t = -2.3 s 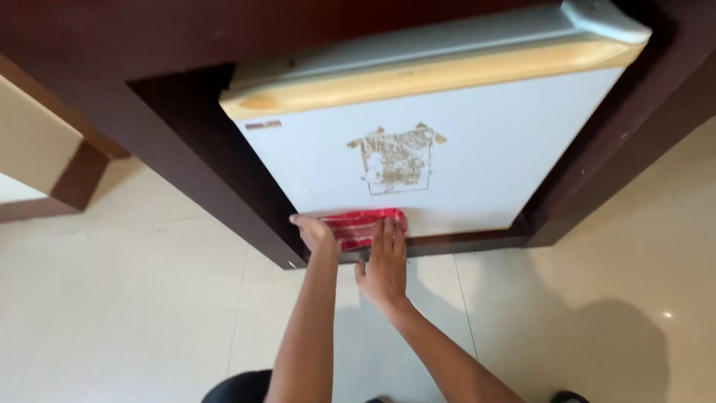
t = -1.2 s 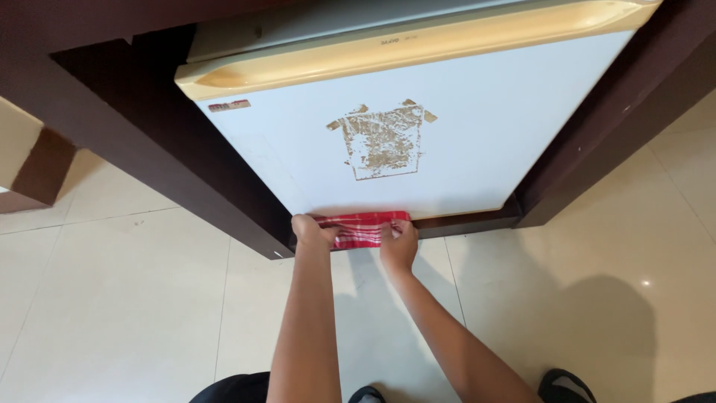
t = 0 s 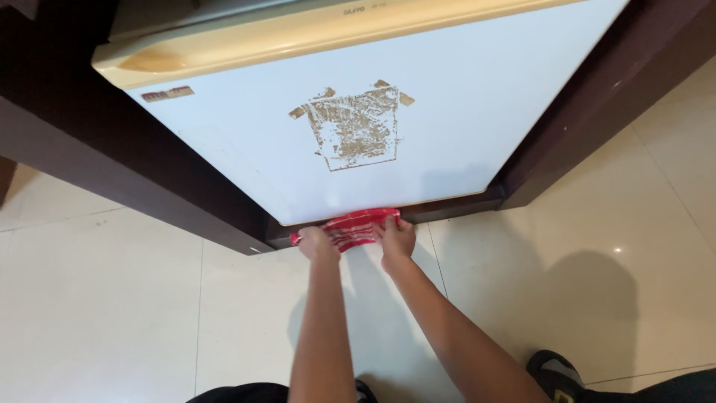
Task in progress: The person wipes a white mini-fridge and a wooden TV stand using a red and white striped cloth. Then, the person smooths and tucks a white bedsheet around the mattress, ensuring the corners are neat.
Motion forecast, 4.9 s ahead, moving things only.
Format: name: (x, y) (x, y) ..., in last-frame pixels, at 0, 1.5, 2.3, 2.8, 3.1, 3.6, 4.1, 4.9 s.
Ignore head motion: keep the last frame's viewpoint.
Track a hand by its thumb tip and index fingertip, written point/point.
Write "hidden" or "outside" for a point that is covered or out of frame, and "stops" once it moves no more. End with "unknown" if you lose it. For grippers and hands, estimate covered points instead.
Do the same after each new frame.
red and white striped cloth: (351, 228) (426, 241) (454, 224) (447, 178) (359, 139) (239, 72) (282, 53) (265, 69)
left hand: (302, 229)/(315, 225) (389, 240)/(398, 244) (409, 227)/(411, 218) (380, 161)/(386, 158) (306, 142)/(287, 130) (220, 108)/(122, 75) (248, 101)/(161, 26) (236, 96)/(191, 1)
right hand: (391, 215)/(390, 218) (462, 224)/(460, 230) (511, 209)/(501, 208) (531, 169)/(539, 170) (412, 147)/(428, 86) (315, 53)/outside (363, 9)/(407, 11) (271, 118)/(275, 17)

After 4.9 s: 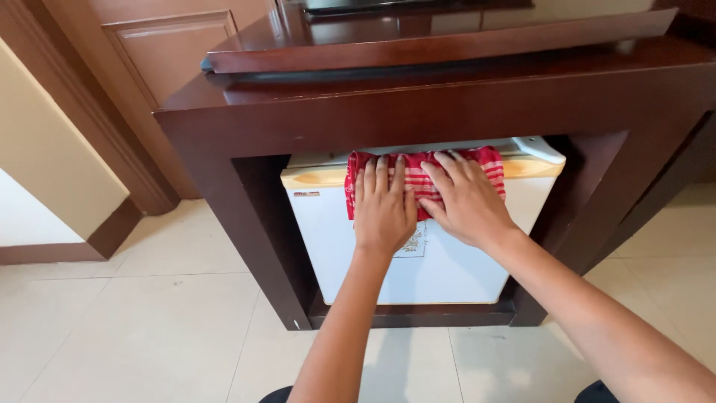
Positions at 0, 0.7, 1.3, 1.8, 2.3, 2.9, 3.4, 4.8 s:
red and white striped cloth: (423, 179) (416, 175) (417, 183) (425, 178) (406, 182) (422, 185) (416, 199) (442, 36)
left hand: (409, 189)/(397, 156) (403, 191)/(394, 158) (396, 195)/(395, 169) (399, 183)/(399, 173) (386, 195)/(379, 178) (388, 194)/(394, 171) (374, 194)/(376, 173) (365, 4)/outside
right hand: (423, 198)/(428, 162) (424, 201)/(425, 158) (444, 203)/(439, 177) (435, 196)/(446, 170) (420, 209)/(428, 173) (448, 179)/(453, 171) (443, 182)/(446, 161) outside

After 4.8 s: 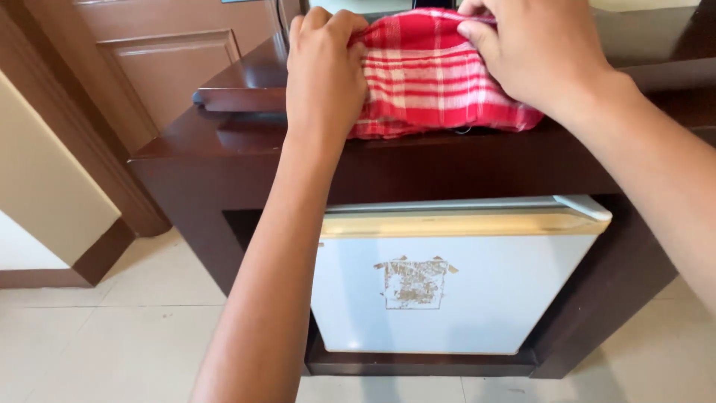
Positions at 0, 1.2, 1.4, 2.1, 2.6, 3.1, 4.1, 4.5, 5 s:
red and white striped cloth: (434, 76) (374, 157) (375, 154) (332, 173) (335, 176) (470, 167) (339, 201) stops
left hand: (354, 44)/(359, 25) (357, 166)/(344, 128) (359, 164)/(344, 125) (305, 187)/(307, 146) (310, 185)/(312, 146) (452, 180)/(442, 140) (317, 225)/(324, 171) (311, 230)/(314, 168) (314, 231)/(315, 166)
right hand: (466, 28)/(474, 16) (405, 151)/(394, 133) (407, 149)/(397, 128) (359, 188)/(347, 142) (364, 197)/(350, 147) (496, 186)/(482, 144) (362, 244)/(349, 173) stops

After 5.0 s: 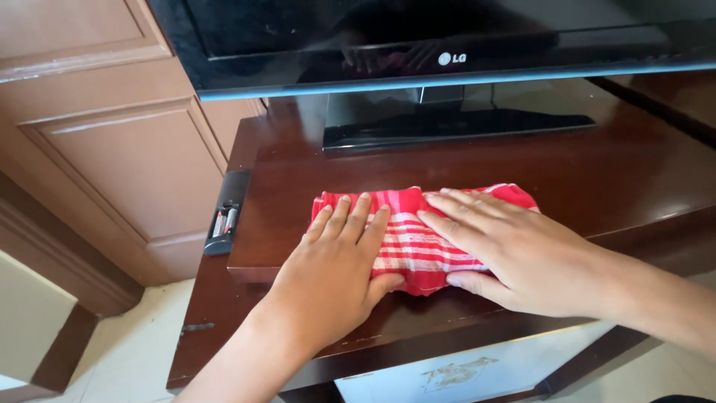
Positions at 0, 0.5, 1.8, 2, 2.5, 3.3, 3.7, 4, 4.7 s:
red and white striped cloth: (416, 237) (417, 240) (416, 207) (421, 194) (390, 160) (413, 236) (468, 298) (450, 240) hidden
left hand: (401, 276)/(383, 203) (392, 272)/(377, 221) (409, 221)/(397, 186) (415, 204)/(384, 167) (346, 162)/(332, 137) (363, 272)/(365, 241) (419, 337)/(409, 303) (394, 305)/(378, 251) unknown
right hand: (452, 282)/(426, 209) (466, 287)/(432, 225) (433, 220)/(412, 179) (437, 198)/(417, 161) (420, 148)/(415, 116) (450, 215)/(431, 206) (515, 287)/(482, 259) (499, 217)/(464, 191) unknown

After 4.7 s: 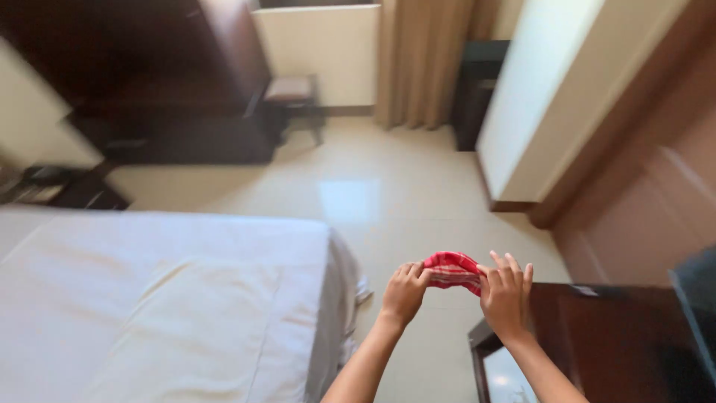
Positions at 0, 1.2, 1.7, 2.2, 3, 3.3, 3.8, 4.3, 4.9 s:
red and white striped cloth: (452, 271) (448, 267) (655, 340) (694, 401) outside (674, 391) (678, 381) (661, 382) (664, 369)
left hand: (420, 282)/(425, 274) (411, 286)/(419, 280) (549, 346)/(559, 347) (580, 392)/(593, 395) outside outside outside outside (609, 386)/(623, 389)
right hand: (480, 278)/(482, 270) (476, 284)/(477, 275) (639, 402)/(646, 392) outside outside outside outside outside (560, 394)/(590, 395)

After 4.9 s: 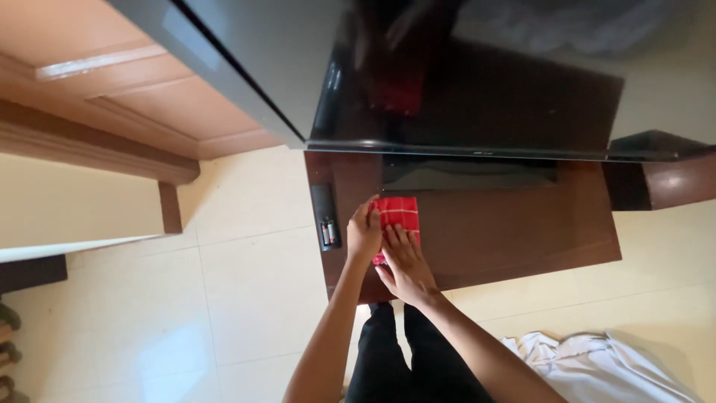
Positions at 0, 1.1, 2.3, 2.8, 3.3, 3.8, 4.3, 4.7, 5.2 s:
red and white striped cloth: (397, 222) (410, 231) (289, 199) (289, 199) hidden hidden hidden hidden hidden
left hand: (375, 211)/(378, 197) (400, 237)/(392, 207) (324, 176)/(301, 139) (279, 169)/(249, 138) (154, 256)/(102, 259) outside outside outside outside
right hand: (377, 264)/(381, 236) (401, 244)/(410, 213) (346, 170)/(350, 134) (299, 160)/(290, 121) (165, 245)/(121, 225) outside outside outside outside

